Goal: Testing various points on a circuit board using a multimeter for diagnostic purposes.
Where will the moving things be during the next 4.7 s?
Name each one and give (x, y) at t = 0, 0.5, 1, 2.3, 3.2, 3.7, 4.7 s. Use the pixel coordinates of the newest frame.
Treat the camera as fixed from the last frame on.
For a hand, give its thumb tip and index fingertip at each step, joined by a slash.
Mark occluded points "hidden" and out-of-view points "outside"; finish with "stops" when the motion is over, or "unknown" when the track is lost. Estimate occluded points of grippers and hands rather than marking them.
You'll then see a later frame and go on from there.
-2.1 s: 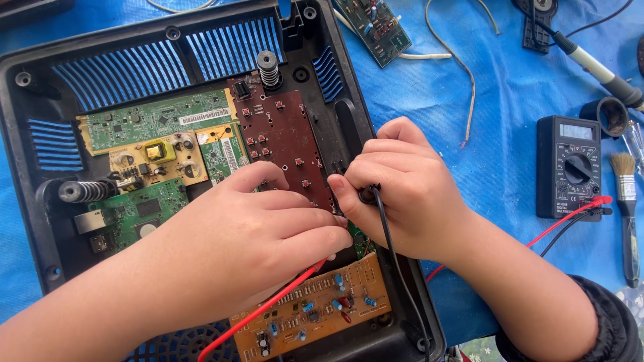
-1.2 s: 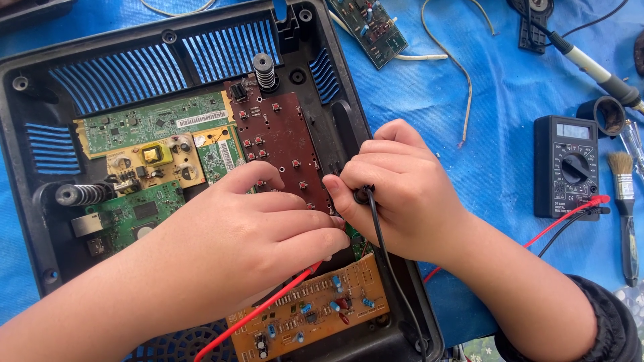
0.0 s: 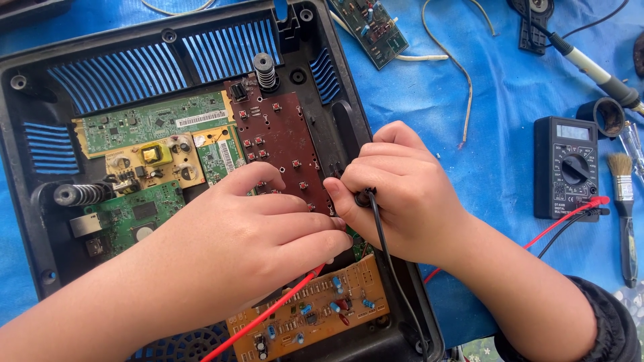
black multimeter probe: (365, 197) (366, 197) (366, 196) (366, 201) (365, 205) (363, 204) (391, 212)
right hand: (329, 179)/(358, 199) (328, 179)/(358, 199) (328, 180)/(359, 198) (329, 182)/(360, 204) (328, 187)/(360, 208) (328, 187)/(360, 207) (349, 188)/(380, 213)

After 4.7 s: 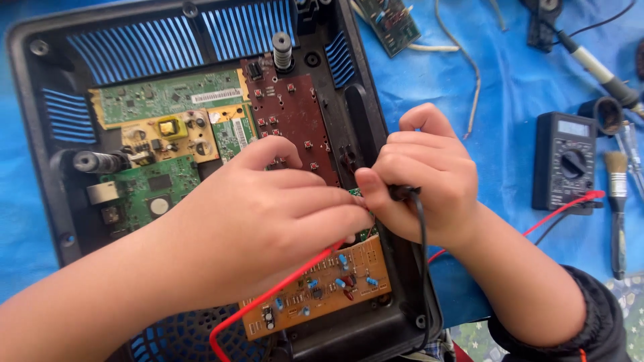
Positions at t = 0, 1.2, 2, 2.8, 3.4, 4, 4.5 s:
red multimeter probe: (337, 245) (224, 215) (229, 219) stops
black multimeter probe: (401, 192) (304, 212) (293, 218) (291, 220) (290, 221) (295, 222) (298, 226)
left hand: (333, 212)/(352, 223) (236, 227)/(237, 228) (235, 226)/(237, 227) (237, 228)/(243, 224) (239, 229)/(241, 225) (240, 229)/(241, 222) (235, 229)/(240, 229)
right hand: (363, 168)/(390, 194) (304, 195)/(317, 204) (294, 214)/(311, 216) (294, 214)/(308, 217) (295, 215)/(310, 218) (291, 231)/(307, 219) (274, 245)/(288, 225)

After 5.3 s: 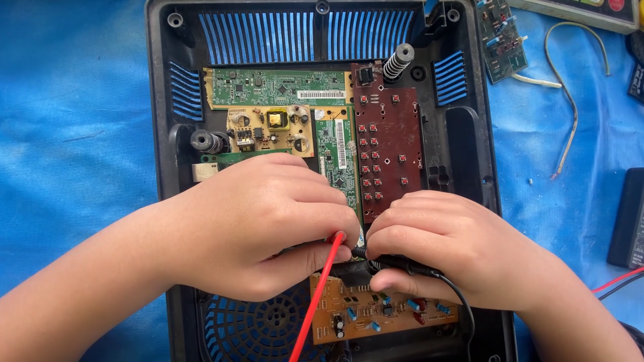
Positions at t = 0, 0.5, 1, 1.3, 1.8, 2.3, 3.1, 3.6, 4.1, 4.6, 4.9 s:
right hand: (375, 287)/(374, 256) (375, 284)/(375, 255) (377, 278)/(376, 249) (376, 273)/(377, 247) (372, 277)/(374, 247) (373, 280)/(374, 249) (373, 277)/(372, 248) (373, 278)/(371, 248) (371, 273)/(370, 243) stops

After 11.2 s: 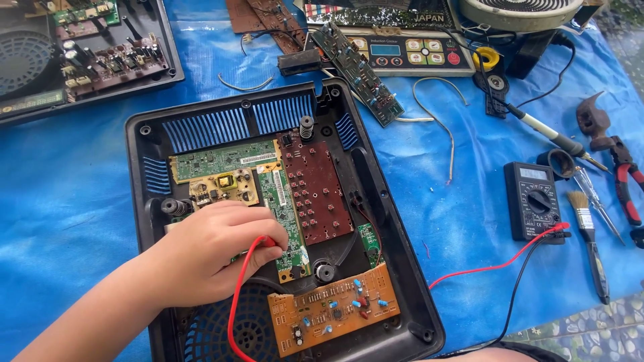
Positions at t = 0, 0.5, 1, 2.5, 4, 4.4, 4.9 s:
red multimeter probe: (268, 241) (269, 241) (269, 237) (271, 236) (268, 226) (271, 237) (267, 230)
black multimeter probe: hidden hidden hidden (374, 229) (332, 230) (327, 230) (322, 225)
left hand: (279, 249)/(279, 254) (281, 247)/(282, 253) (278, 245)/(278, 250) (279, 242)/(277, 246) (274, 230)/(269, 237) (281, 246)/(280, 248) (277, 238)/(273, 238)

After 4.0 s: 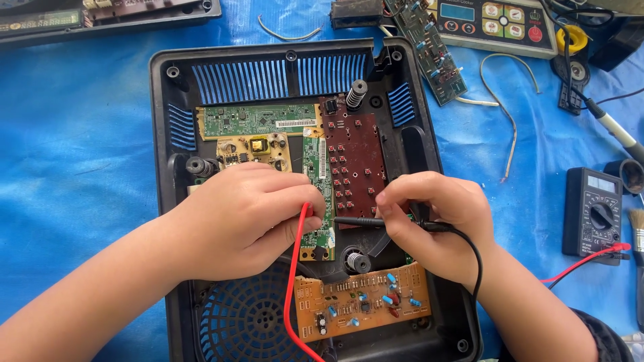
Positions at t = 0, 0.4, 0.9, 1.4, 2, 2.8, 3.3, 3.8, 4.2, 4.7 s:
red multimeter probe: (308, 209) (310, 223) (307, 214) (313, 220) stops
black multimeter probe: (377, 222) (372, 222) (371, 217) (372, 230) stops
left hand: (314, 214)/(308, 221) (321, 235)/(318, 236) (319, 226)/(313, 224) (320, 227)/(322, 227) (318, 229)/(325, 230) (322, 232)/(322, 234) (321, 235)/(323, 237) (324, 237)/(319, 237) (324, 235)/(323, 235) (322, 231)/(321, 231)
right hand: (384, 204)/(384, 201) (371, 212)/(384, 204) (351, 228)/(349, 219) (348, 235)/(363, 234) (349, 230)/(369, 233) (349, 234)/(367, 239) (347, 239)/(363, 240) (347, 237)/(360, 238) stops

